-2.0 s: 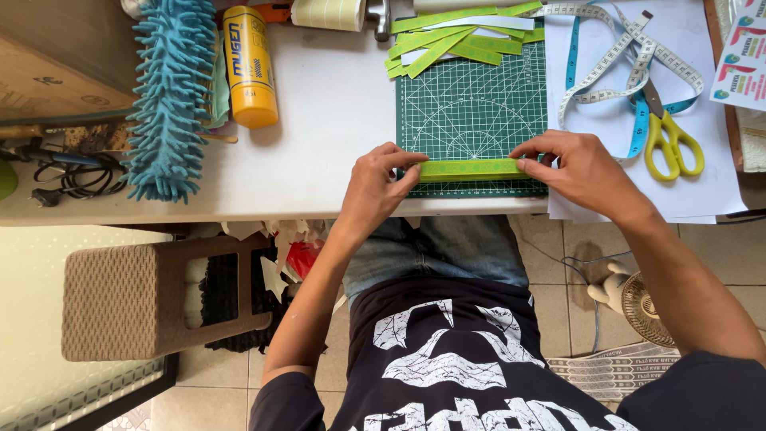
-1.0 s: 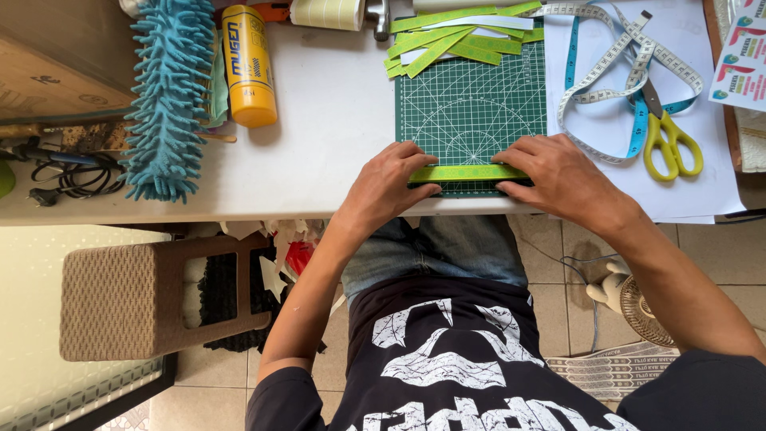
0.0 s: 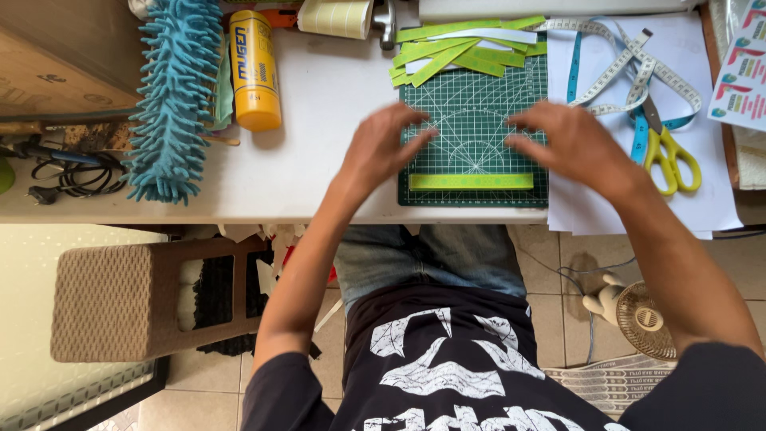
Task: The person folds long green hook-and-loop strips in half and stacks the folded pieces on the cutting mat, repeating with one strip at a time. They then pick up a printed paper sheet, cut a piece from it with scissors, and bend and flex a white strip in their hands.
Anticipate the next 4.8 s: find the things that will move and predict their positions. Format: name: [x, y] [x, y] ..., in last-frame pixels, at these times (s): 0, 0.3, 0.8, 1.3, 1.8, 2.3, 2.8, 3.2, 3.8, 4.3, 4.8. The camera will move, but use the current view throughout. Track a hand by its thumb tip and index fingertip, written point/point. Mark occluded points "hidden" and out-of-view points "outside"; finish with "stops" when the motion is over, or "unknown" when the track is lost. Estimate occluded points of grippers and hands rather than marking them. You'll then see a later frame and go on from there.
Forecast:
green strip bundle: hidden hidden hidden [449, 117] [455, 117] [455, 117] [455, 117] [456, 120] [457, 119] [458, 118] [462, 96]
left hand: [437, 136]/[426, 124] [441, 75]/[432, 54] [442, 74]/[440, 55] [434, 69]/[437, 51] [431, 69]/[432, 59] [438, 58]/[433, 44] [446, 72]/[445, 71] [427, 107]/[422, 104] [433, 124]/[434, 106] [435, 127]/[434, 108] [439, 104]/[437, 97]
right hand: [507, 145]/[511, 123] [479, 79]/[491, 45] [483, 74]/[486, 57] [479, 108]/[480, 89] [479, 80]/[479, 58] [483, 61]/[488, 56] [490, 71]/[490, 66] [484, 105]/[488, 101] [479, 126]/[489, 110] [479, 128]/[485, 117] [491, 98]/[491, 87]

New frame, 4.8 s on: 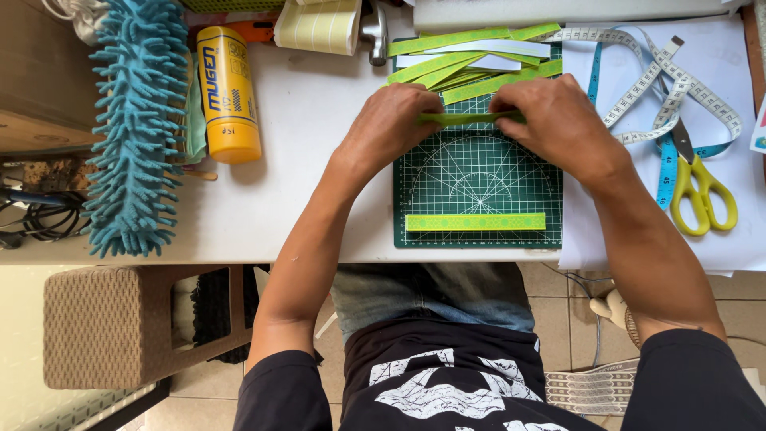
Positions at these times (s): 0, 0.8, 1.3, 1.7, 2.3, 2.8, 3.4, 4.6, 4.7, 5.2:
green strip bundle: [464, 119] [465, 119] [464, 122] [465, 121] [465, 119] [467, 116] [474, 76] [477, 217] stops
left hand: [438, 127]/[436, 120] [436, 124]/[436, 115] [415, 129]/[411, 117] [414, 124]/[415, 114] [412, 122]/[418, 116] [413, 121]/[416, 116] [416, 77]/[420, 66] [429, 219]/[423, 199] [438, 234]/[430, 198] [437, 232]/[434, 208]
right hand: [497, 122]/[498, 109] [501, 129]/[502, 112] [511, 132]/[514, 115] [513, 129]/[513, 114] [507, 128]/[507, 114] [511, 125]/[515, 106] [530, 75]/[524, 61] [529, 222]/[525, 198] [523, 234]/[518, 193] [519, 231]/[520, 207]

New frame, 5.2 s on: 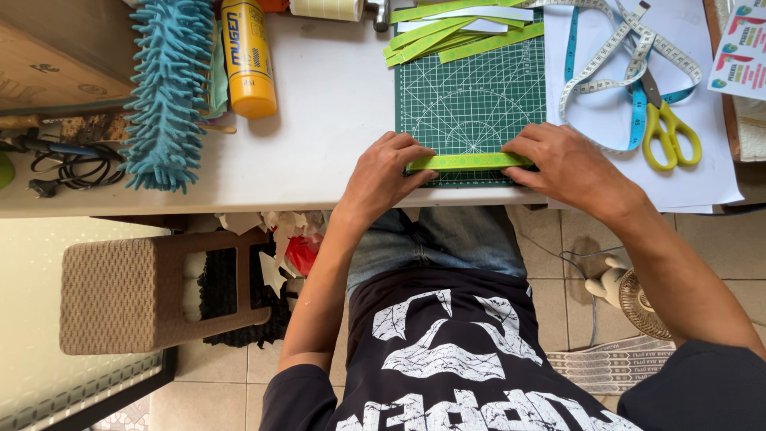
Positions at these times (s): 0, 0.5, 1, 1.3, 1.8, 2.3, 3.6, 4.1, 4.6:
green strip bundle: hidden hidden hidden hidden [455, 56] [459, 65] [480, 76] [470, 107] [467, 124]
left hand: [435, 175]/[432, 154] [437, 178]/[432, 152] [431, 43]/[426, 28] [429, 49]/[432, 39] [432, 52]/[429, 32] [439, 65]/[435, 51] [469, 81]/[467, 70] [437, 110]/[434, 105] [421, 132]/[421, 122]
right hand: [508, 172]/[509, 151] [508, 175]/[506, 151] [485, 38]/[483, 24] [461, 43]/[450, 21] [458, 43]/[454, 29] [468, 60]/[467, 46] [500, 78]/[500, 64] [505, 113]/[507, 102] [516, 130]/[516, 116]

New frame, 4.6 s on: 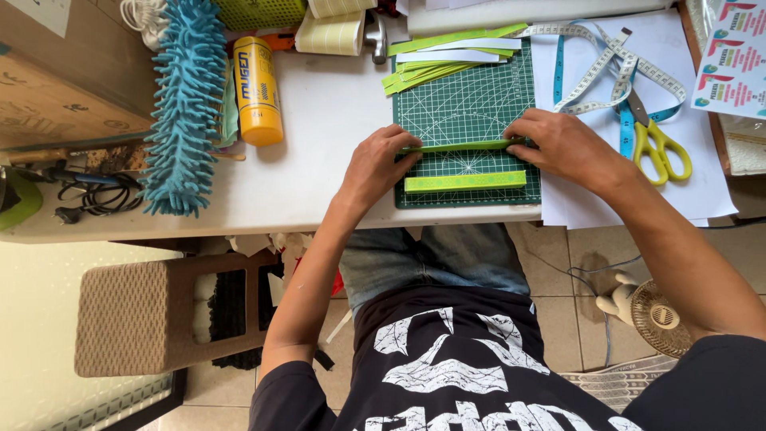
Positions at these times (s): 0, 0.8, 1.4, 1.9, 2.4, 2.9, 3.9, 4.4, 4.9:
green strip bundle: [463, 146] [461, 146] [467, 164] [468, 180] stops
left hand: [419, 155]/[418, 146] [420, 151]/[422, 143] [413, 163]/[422, 156] [419, 179]/[423, 170] [437, 195]/[433, 174] [433, 176]/[425, 157] [415, 58]/[414, 59] [411, 51]/[414, 35] [449, 100]/[448, 100]
right hand: [510, 151]/[510, 138] [503, 149]/[503, 139] [525, 160]/[516, 151] [517, 179]/[511, 169] [501, 196]/[499, 171] [501, 188]/[504, 160] [471, 56]/[477, 57] [473, 41]/[479, 39] [483, 100]/[483, 104]

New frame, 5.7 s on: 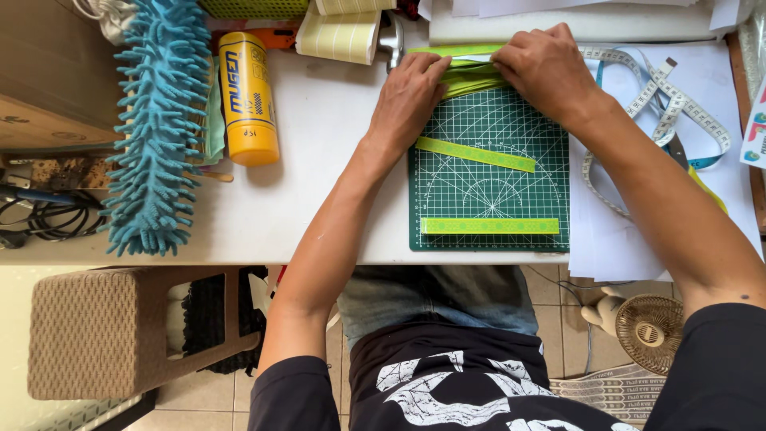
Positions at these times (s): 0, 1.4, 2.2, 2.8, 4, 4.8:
green strip bundle: hidden [455, 73] [495, 104] [513, 93] [489, 111] [481, 119]
white strip: hidden [459, 80] [475, 67] [468, 69] hidden hidden
left hand: [444, 84]/[447, 58] [466, 78]/[481, 82] [491, 99]/[500, 110] [463, 87]/[473, 105] [472, 82]/[478, 70] [448, 123]/[450, 113]
right hand: [498, 70]/[501, 65] [479, 117]/[479, 95] [503, 97]/[496, 93] [515, 91]/[509, 81] [496, 113]/[484, 107] [512, 127]/[510, 112]

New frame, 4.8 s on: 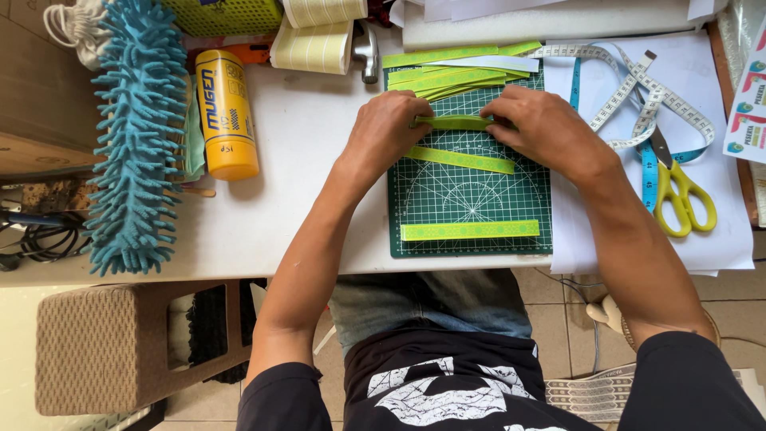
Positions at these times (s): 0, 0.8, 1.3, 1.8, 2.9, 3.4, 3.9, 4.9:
single green strip: [456, 159] [456, 159] [456, 159] [457, 160] [468, 162] [468, 191] [467, 199] [468, 215]
green strip bundle: [458, 122] [469, 122] [466, 125] [455, 158] [467, 159] [466, 186] [466, 195] [468, 210]
left hand: [426, 128]/[428, 118] [419, 127]/[425, 118] [423, 128]/[428, 122] [408, 149]/[417, 137] [461, 175]/[466, 149] [427, 191]/[421, 189] [416, 205]/[419, 194] [414, 213]/[420, 204]
right hand: [490, 129]/[487, 114] [517, 132]/[518, 116] [512, 132]/[512, 122] [498, 172]/[499, 156] [496, 167]/[495, 156] [507, 191]/[501, 179] [522, 202]/[519, 186] [521, 206]/[510, 195]

